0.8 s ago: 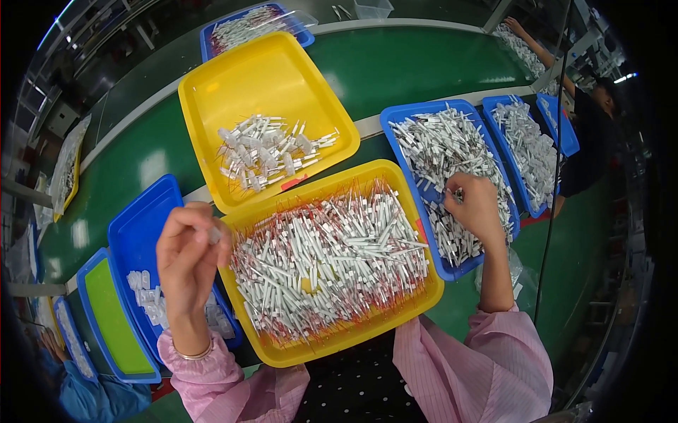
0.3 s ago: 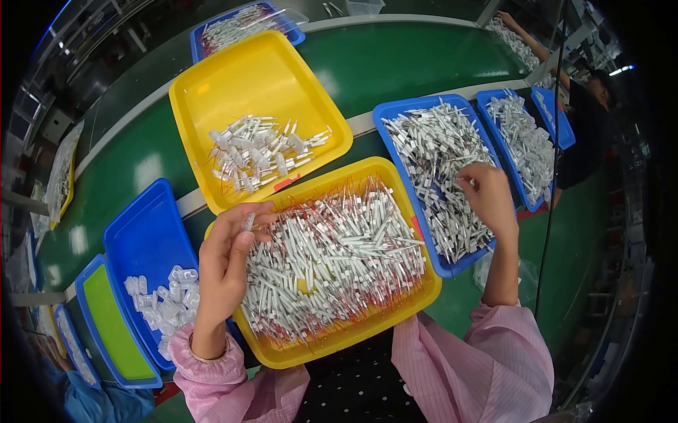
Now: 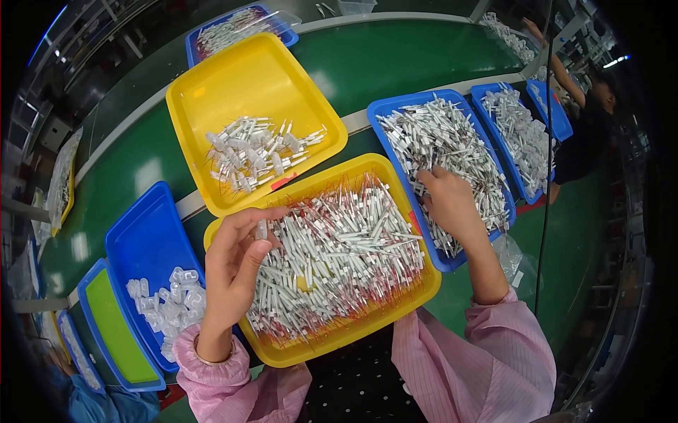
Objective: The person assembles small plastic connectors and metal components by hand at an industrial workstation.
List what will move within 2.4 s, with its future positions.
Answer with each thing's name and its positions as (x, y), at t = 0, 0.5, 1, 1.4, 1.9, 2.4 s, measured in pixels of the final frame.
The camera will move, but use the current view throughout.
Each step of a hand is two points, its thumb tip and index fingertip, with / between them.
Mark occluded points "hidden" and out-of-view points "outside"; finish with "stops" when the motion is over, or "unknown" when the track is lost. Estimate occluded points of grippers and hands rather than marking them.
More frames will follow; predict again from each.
translucent plastic connector cap: (262, 229) (282, 224) (265, 230) (263, 232) (266, 234) (272, 235)
white component with wire leads: hidden (420, 174) (322, 221) (318, 223) (318, 229) (323, 231)
left hand: (268, 241)/(267, 212) (280, 235)/(285, 205) (256, 242)/(266, 201) (256, 246)/(264, 205) (262, 249)/(265, 210) (273, 247)/(276, 216)
right hand: (430, 193)/(428, 181) (430, 180)/(429, 170) (336, 227)/(335, 215) (337, 230)/(335, 215) (339, 240)/(338, 226) (339, 242)/(347, 232)

